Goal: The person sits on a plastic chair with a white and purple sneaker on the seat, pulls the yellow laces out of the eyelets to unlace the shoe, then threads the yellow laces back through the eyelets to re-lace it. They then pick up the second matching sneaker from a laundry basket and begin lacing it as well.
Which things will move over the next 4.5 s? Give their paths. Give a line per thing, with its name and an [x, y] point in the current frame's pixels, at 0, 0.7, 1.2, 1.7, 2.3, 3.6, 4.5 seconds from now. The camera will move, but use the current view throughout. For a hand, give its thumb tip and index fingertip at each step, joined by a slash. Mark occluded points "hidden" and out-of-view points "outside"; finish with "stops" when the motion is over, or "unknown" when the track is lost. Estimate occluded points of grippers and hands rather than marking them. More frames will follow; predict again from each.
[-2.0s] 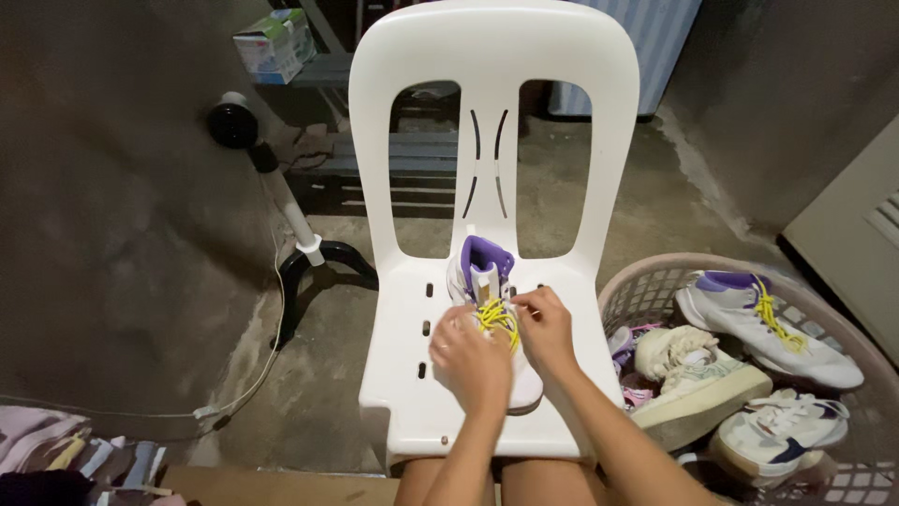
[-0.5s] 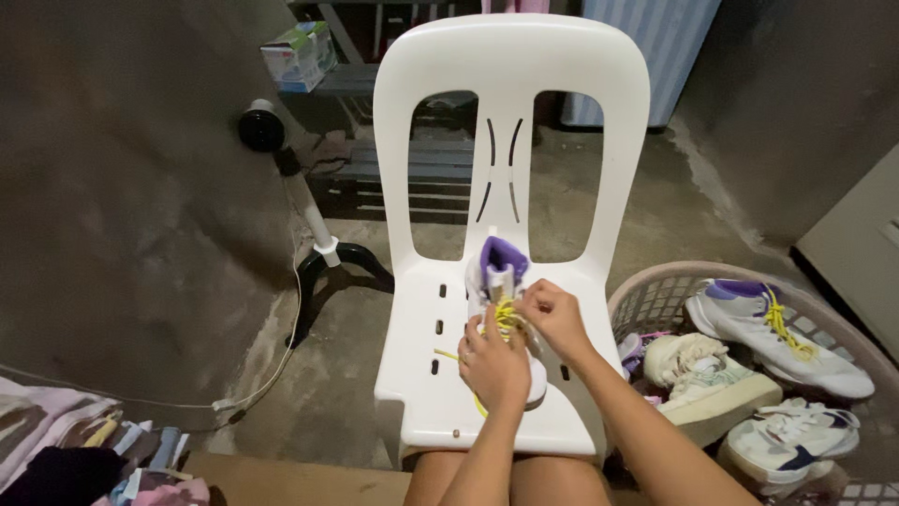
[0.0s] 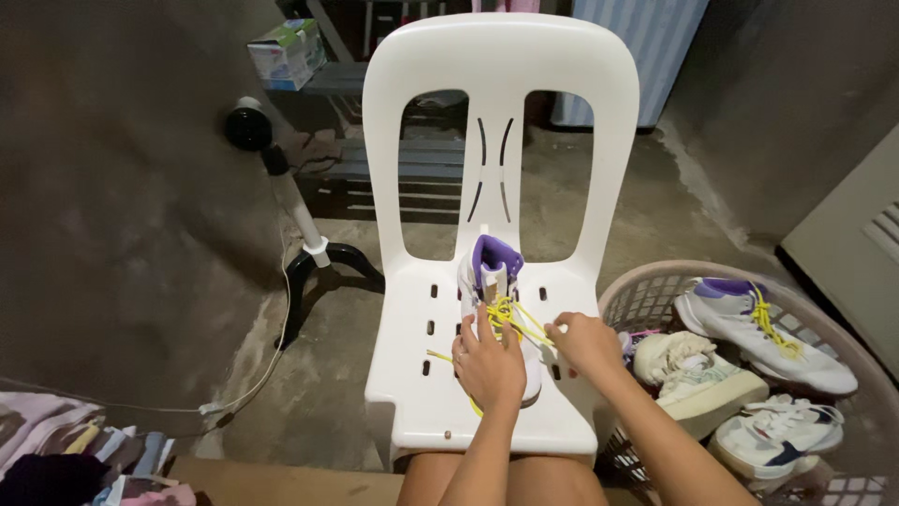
left hand: [507, 329]/[482, 306] [509, 332]/[483, 305] [506, 335]/[498, 312] [499, 336]/[488, 310] [504, 348]/[507, 303] [496, 337]/[471, 317] [512, 349]/[492, 326]
right hand: [546, 328]/[554, 329] [578, 315]/[580, 318] [525, 304]/[514, 299] [533, 294]/[528, 276] [564, 330]/[566, 330] [500, 316]/[503, 320] [518, 344]/[520, 355]

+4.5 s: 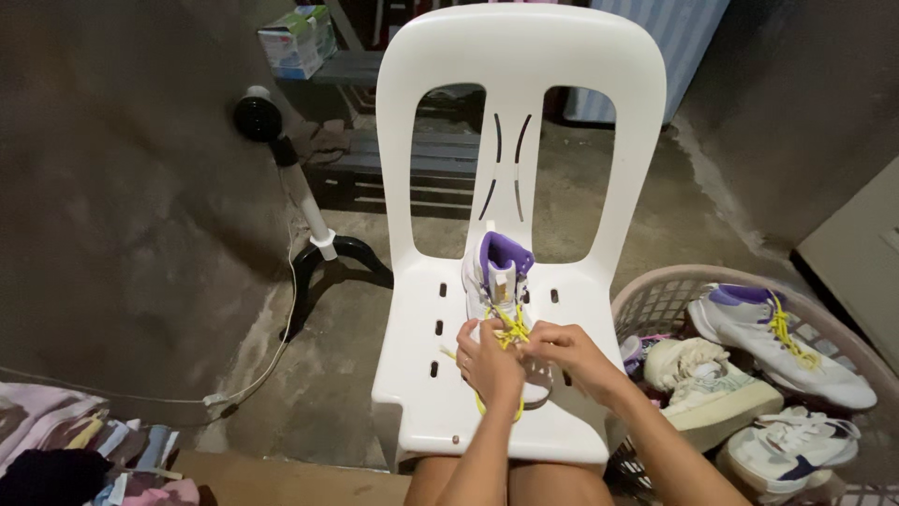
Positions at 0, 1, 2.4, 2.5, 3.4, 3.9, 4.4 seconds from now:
left hand: [519, 351]/[499, 327] [486, 309]/[481, 291] [488, 317]/[489, 303] [488, 316]/[491, 301] [517, 324]/[505, 303] [507, 288]/[500, 289] [516, 311]/[512, 292]
right hand: [526, 347]/[528, 358] [517, 267]/[522, 279] [511, 298]/[517, 302] [513, 294]/[519, 300] [547, 319]/[541, 316] [521, 316]/[516, 301] [586, 272]/[574, 275]

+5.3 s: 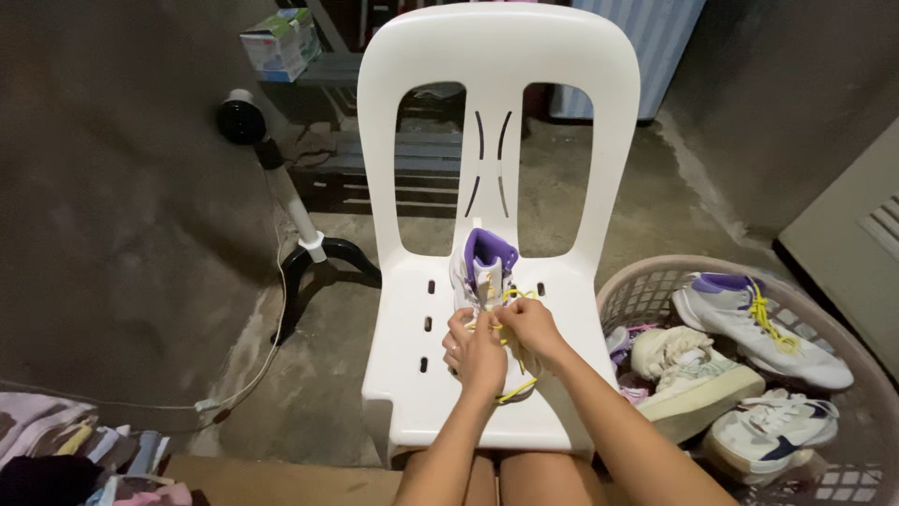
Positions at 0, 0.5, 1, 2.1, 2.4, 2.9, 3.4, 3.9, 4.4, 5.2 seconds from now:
yellow shoelace: [508, 330] [511, 312] [501, 324] [494, 325] [490, 326] [503, 330] [493, 343] [484, 319] [494, 326] [484, 321]
left hand: [497, 332]/[497, 321] [508, 320]/[504, 320] [504, 356]/[503, 356] [514, 346]/[516, 359] [538, 343]/[537, 347] [520, 318]/[534, 334] [445, 300]/[439, 300] [492, 358]/[474, 322] [501, 347]/[475, 325] [529, 349]/[524, 350]
right hand: [499, 311]/[506, 325] [506, 345]/[508, 338] [512, 320]/[509, 329] [522, 312]/[519, 324] [520, 309]/[526, 324] [552, 345]/[547, 351] [518, 319]/[515, 317] [486, 326]/[490, 320] [506, 353]/[511, 345] [504, 319]/[502, 330]

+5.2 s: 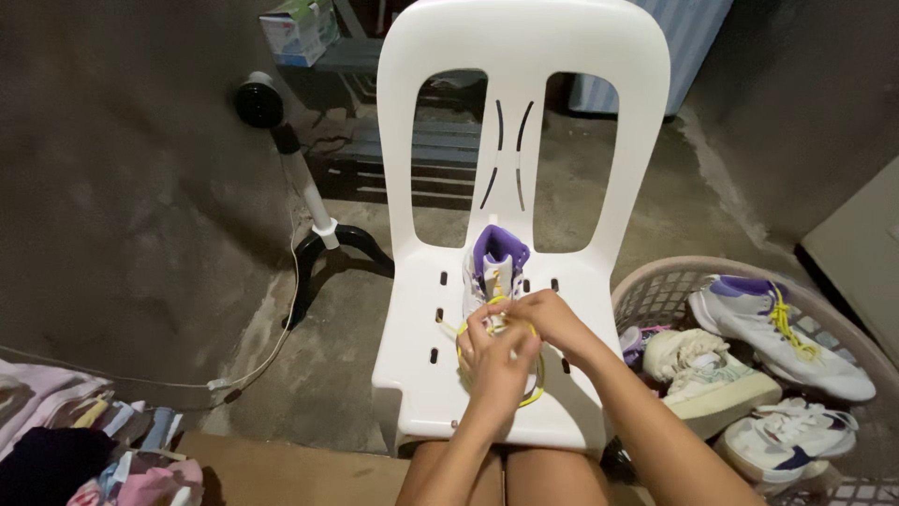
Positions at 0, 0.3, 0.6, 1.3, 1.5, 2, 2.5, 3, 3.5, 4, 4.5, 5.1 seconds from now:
yellow shoelace: [494, 315] [509, 315] [510, 313] [496, 300] [489, 317] [502, 315] [525, 309] [510, 327] [535, 311] [536, 298] [531, 307] [531, 311]
left hand: [540, 344]/[535, 345] [507, 328]/[495, 315] [490, 306]/[496, 307] [504, 314]/[501, 291] [467, 342]/[476, 314] [479, 330]/[488, 320] [510, 339]/[505, 327] [503, 327]/[502, 330] [507, 328]/[502, 333] [520, 312]/[521, 315] [552, 409]/[509, 327] [532, 395]/[494, 318]
right hand: [514, 313]/[512, 324] [506, 297]/[502, 305] [533, 271]/[530, 280] [483, 340]/[481, 337] [485, 350]/[492, 345] [491, 331]/[489, 343] [544, 268]/[544, 275] [524, 319]/[523, 302] [497, 370]/[505, 366] [522, 316]/[510, 311] [536, 278]/[527, 283] [569, 318]/[573, 307]

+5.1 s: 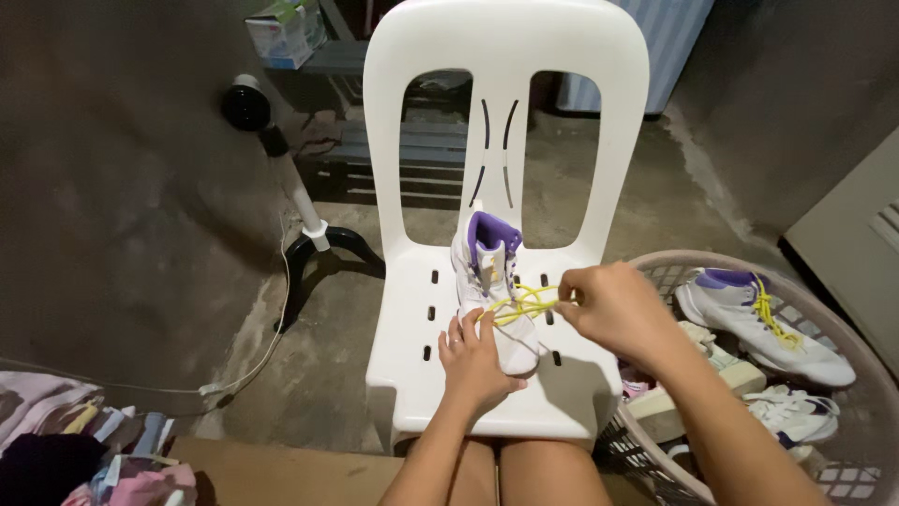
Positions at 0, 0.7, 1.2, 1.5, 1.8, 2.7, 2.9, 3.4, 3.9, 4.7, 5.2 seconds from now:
white and purple high-top sneaker: [493, 292] [497, 292] [497, 292] [497, 292] [497, 292] [491, 293] [480, 294] [468, 285] [471, 285] [462, 273] [457, 270]
yellow shoelace: [523, 304] [529, 286] [541, 289] [485, 314] [491, 313] [500, 318] [493, 324] [488, 309] [471, 312] [494, 305] [480, 299]
left hand: [525, 388]/[486, 312] [486, 270]/[489, 273] [524, 289]/[539, 292] [460, 267]/[460, 271] [476, 325]/[448, 291] [488, 322]/[489, 317] [483, 332]/[483, 327] [473, 315]/[475, 310] [517, 362]/[480, 328] [485, 328]/[458, 293] [486, 317]/[486, 308]
right hand: [559, 309]/[564, 299] [580, 237]/[567, 249] [547, 246]/[531, 260] [512, 294]/[508, 300] [498, 329]/[500, 318] [499, 340]/[505, 323] [505, 328]/[500, 321] [492, 314]/[481, 308] [480, 308]/[481, 317] [507, 313]/[510, 321] [473, 295]/[491, 306]

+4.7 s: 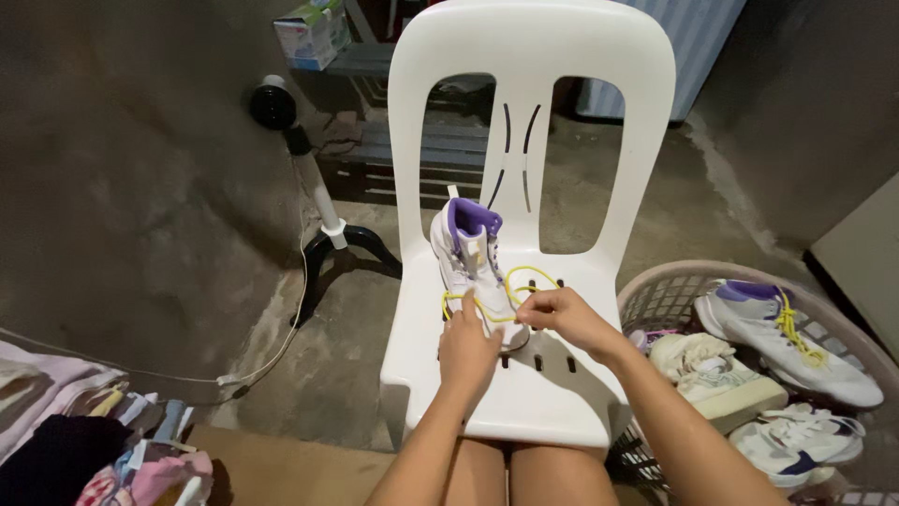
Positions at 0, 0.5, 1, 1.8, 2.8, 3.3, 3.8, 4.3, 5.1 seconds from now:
yellow shoelace: [507, 309] [493, 303] [498, 310] [503, 306] [536, 292] [528, 276] [535, 288] [541, 337] [528, 331]
left hand: [498, 332]/[472, 296] [500, 321]/[500, 312] [492, 335]/[466, 295] [433, 280]/[434, 270] [552, 357]/[553, 345] [513, 317]/[498, 281] [515, 336]/[497, 286] [540, 336]/[500, 283] [537, 338]/[502, 285]
right hand: [521, 317]/[523, 326] [486, 299]/[504, 309] [504, 285]/[511, 301] [527, 310]/[524, 322] [526, 327]/[520, 333] [511, 301]/[526, 300] [516, 313]/[517, 308] [578, 400]/[579, 401] [543, 360]/[547, 362]

